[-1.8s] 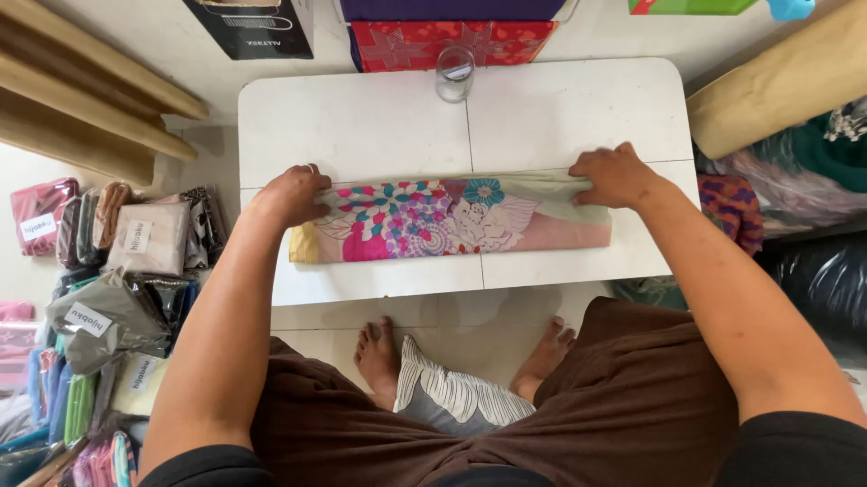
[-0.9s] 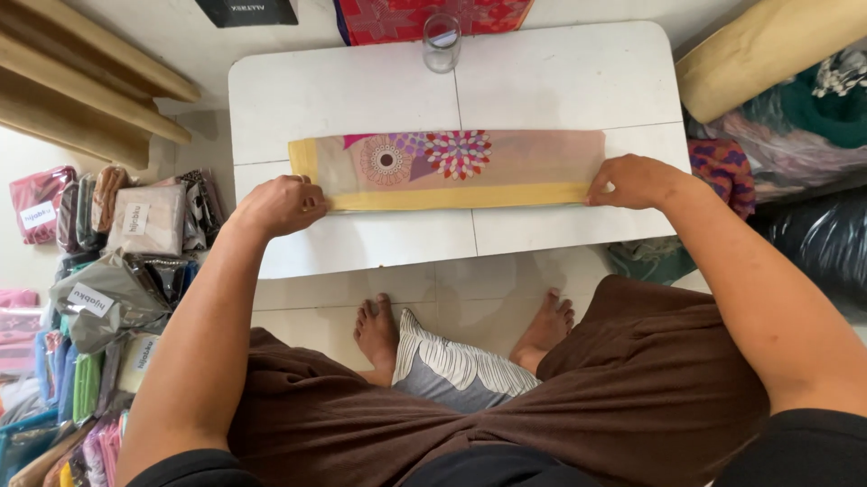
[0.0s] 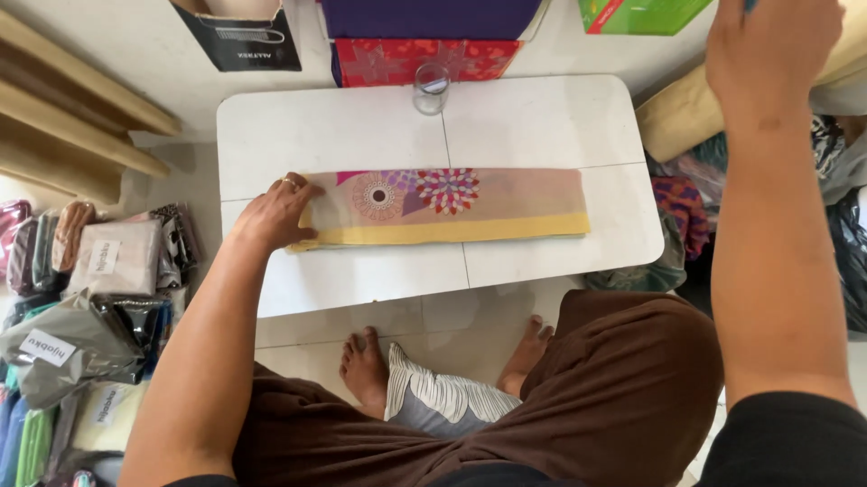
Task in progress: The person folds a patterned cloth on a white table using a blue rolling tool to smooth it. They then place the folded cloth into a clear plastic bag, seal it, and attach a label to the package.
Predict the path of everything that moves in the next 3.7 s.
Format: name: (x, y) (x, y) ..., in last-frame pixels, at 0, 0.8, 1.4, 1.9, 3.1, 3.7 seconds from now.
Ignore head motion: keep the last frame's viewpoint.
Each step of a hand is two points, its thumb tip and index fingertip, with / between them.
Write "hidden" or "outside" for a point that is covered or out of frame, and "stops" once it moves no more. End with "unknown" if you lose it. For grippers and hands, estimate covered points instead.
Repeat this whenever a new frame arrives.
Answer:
blue lint roller: hidden (604, 203) (469, 208) (305, 217) (384, 208) (334, 206)
left hand: (312, 238)/(319, 194) (307, 244)/(313, 195) (290, 228)/(291, 200) (269, 211)/(273, 191) (268, 209)/(272, 185) (298, 220)/(299, 190)

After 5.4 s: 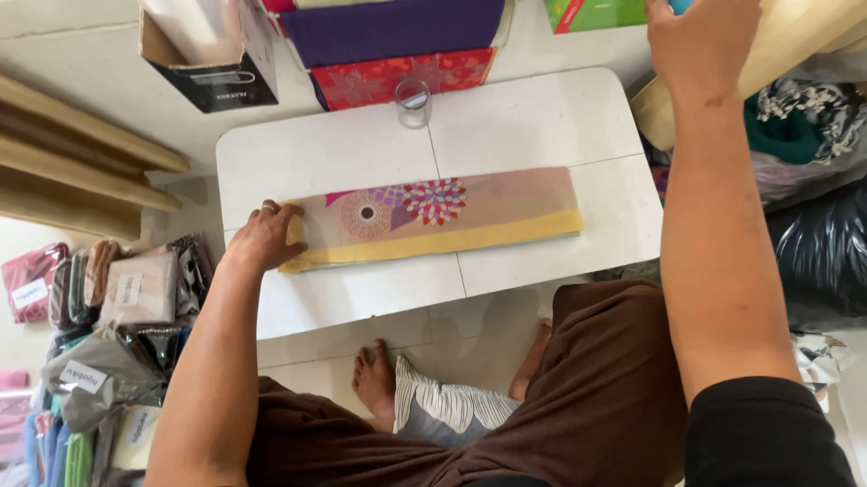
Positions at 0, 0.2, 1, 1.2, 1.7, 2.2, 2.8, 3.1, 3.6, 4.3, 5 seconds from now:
floral patterned cloth: (431, 218) (431, 218) (433, 220) (434, 220) (486, 220) (429, 236) (407, 233) stops
blue lint roller: (679, 5) (688, 22) (688, 22) (688, 22) (688, 22) (688, 22) (688, 22) (688, 22) (688, 22) (548, 147) (478, 210)
left hand: (303, 248)/(298, 212) (304, 248)/(299, 212) (427, 213)/(408, 172) (464, 193)/(436, 159) (479, 179)/(487, 169) (404, 220)/(393, 214) (348, 217)/(337, 203) (410, 229)/(402, 195) (395, 279)/(377, 211) (345, 245)/(342, 208) (355, 282)/(354, 232)
right hand: outside (729, 42)/outside (537, 190)/(555, 182) (553, 179)/(572, 171) (552, 149)/(574, 121) (456, 180)/(467, 167) (438, 216)/(442, 195) (432, 233)/(435, 193) (442, 243)/(450, 187) outside (508, 206)/(493, 196)

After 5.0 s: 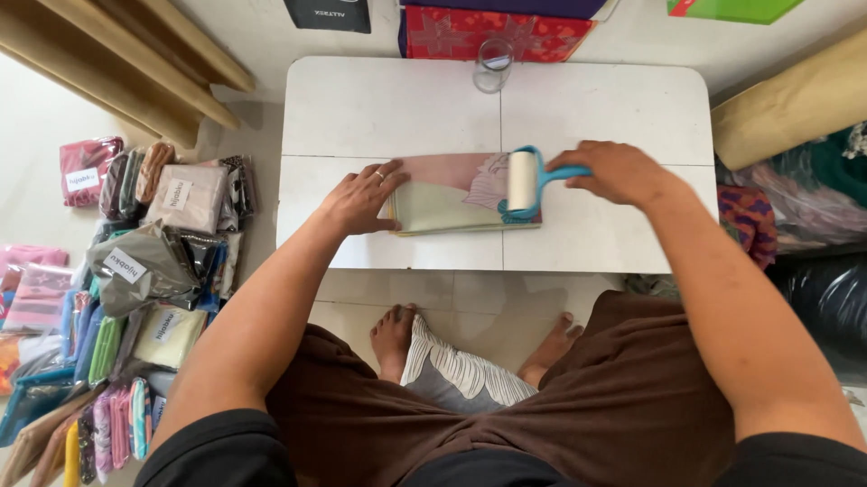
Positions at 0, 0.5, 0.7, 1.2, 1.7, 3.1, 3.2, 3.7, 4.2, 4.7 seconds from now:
blue lint roller: (534, 181) (503, 192) (447, 196) (482, 179) (394, 182) (399, 199) (410, 201) (546, 188) outside outside
left hand: (395, 228)/(404, 179) (374, 206)/(397, 168) (363, 190)/(385, 155) (368, 185)/(397, 155) (374, 189)/(387, 169) (364, 185)/(386, 163) (376, 197)/(400, 167) (393, 204)/(404, 182) (409, 184)/(417, 143) (409, 191)/(417, 161)
right hand: (568, 181)/(554, 168) (537, 190)/(524, 181) (479, 193)/(461, 184) (517, 169)/(503, 161) (422, 187)/(406, 175) (428, 202)/(411, 189) (440, 201)/(423, 191) (581, 194)/(564, 179) outside (539, 142)/(538, 107)

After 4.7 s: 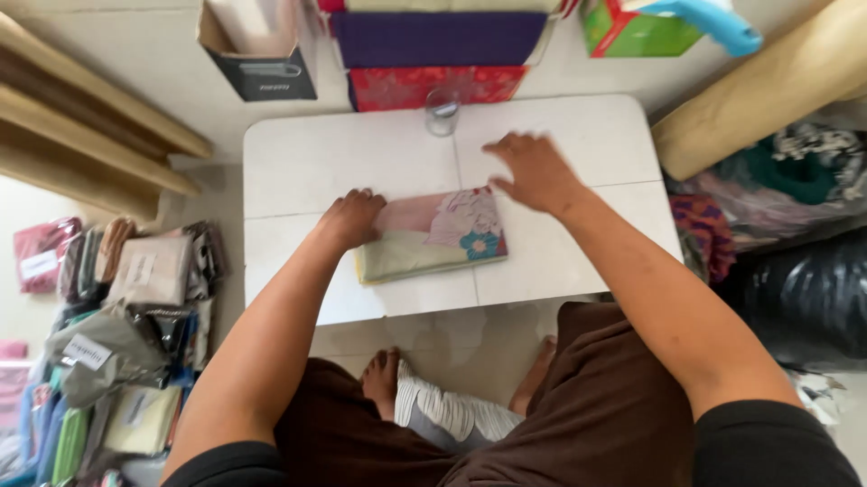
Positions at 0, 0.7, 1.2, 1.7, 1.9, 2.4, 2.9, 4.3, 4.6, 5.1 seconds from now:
floral patterned cloth: (431, 235) (449, 189) (446, 229) stops
blue lint roller: (688, 9) (688, 9) (684, 5) (681, 2) outside (451, 225) (514, 208) (380, 235) (425, 228) (515, 216)
left hand: (377, 236)/(381, 206) (375, 212)/(377, 195) (395, 243)/(397, 227) (386, 265)/(393, 226) (388, 262)/(394, 223) (395, 268)/(395, 217) (389, 270)/(391, 218) (348, 231)/(357, 201) (379, 256)/(381, 233) (380, 246)/(381, 222)
right hand: (493, 180)/(487, 147) (515, 197)/(520, 185) (512, 227)/(513, 213) (684, 26)/outside outside (481, 219)/(465, 204) (558, 206)/(547, 193) (416, 230)/(398, 223) (461, 229)/(447, 219) (554, 221)/(541, 205)

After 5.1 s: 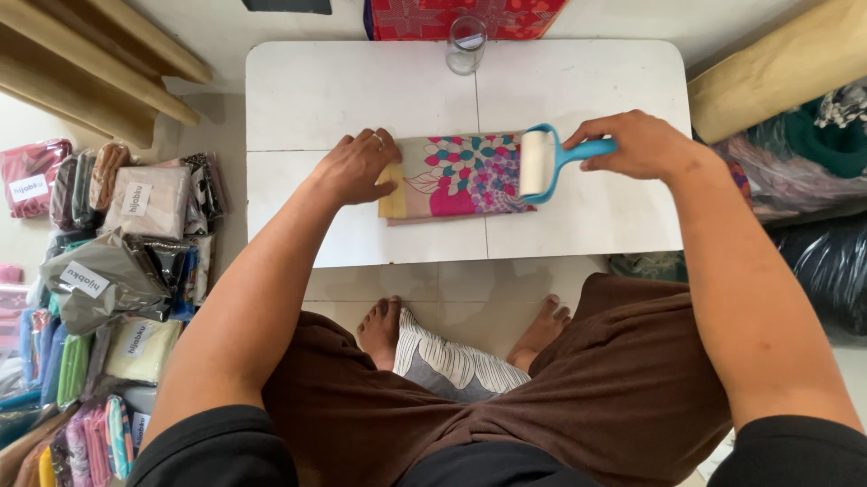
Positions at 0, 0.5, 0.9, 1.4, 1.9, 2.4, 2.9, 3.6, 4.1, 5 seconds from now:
floral patterned cloth: (458, 177) (458, 177) (458, 177) (458, 177) (458, 177) (458, 177) (458, 177) (461, 175) (486, 173) (480, 185)
blue lint roller: (549, 160) (392, 195) (488, 152) (394, 147) (532, 152) outside outside stops
left hand: (394, 188)/(396, 162) (367, 169)/(372, 146) (359, 164)/(367, 141) (354, 162)/(362, 136) (395, 205)/(399, 167) (407, 159)/(414, 138) (431, 186)/(438, 149) (505, 151)/(474, 112) (478, 136)/(481, 138) (462, 215)/(445, 168)
right hand: (586, 170)/(573, 152) (427, 200)/(406, 185) (540, 152)/(529, 143) (425, 147)/(406, 133) (558, 159)/(545, 147) outside unknown

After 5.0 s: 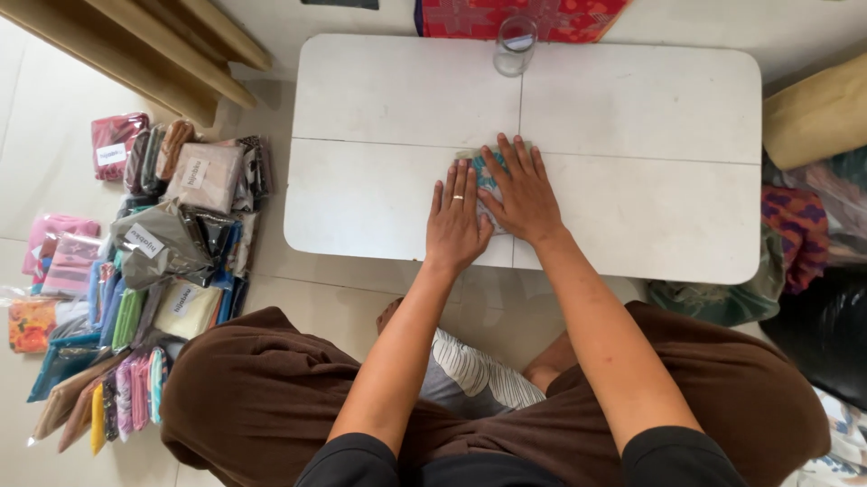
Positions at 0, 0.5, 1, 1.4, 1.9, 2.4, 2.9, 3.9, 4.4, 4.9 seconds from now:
floral patterned cloth: (490, 187) (490, 187) (490, 187) (490, 187) (490, 187) (490, 187) (490, 187) (490, 187) (523, 185) (554, 209)
clear plastic bag: hidden hidden hidden outside outside (469, 219) (525, 149) (389, 66) (402, 178) (403, 163)
left hand: (484, 218)/(471, 168) (488, 211)/(472, 162) outside outside outside (481, 134)/(508, 184) (487, 139)/(498, 103) (393, 125)/(397, 122) (454, 216)/(455, 188) (542, 230)/(533, 149)
right hand: (480, 189)/(483, 147) (483, 190)/(488, 144) (526, 210)/(525, 156) (507, 192)/(504, 146) (505, 153)/(503, 107) (499, 165)/(505, 147) (575, 87)/(603, 68) (539, 173)/(561, 160) (535, 185)/(558, 170) (556, 218)/(549, 165)

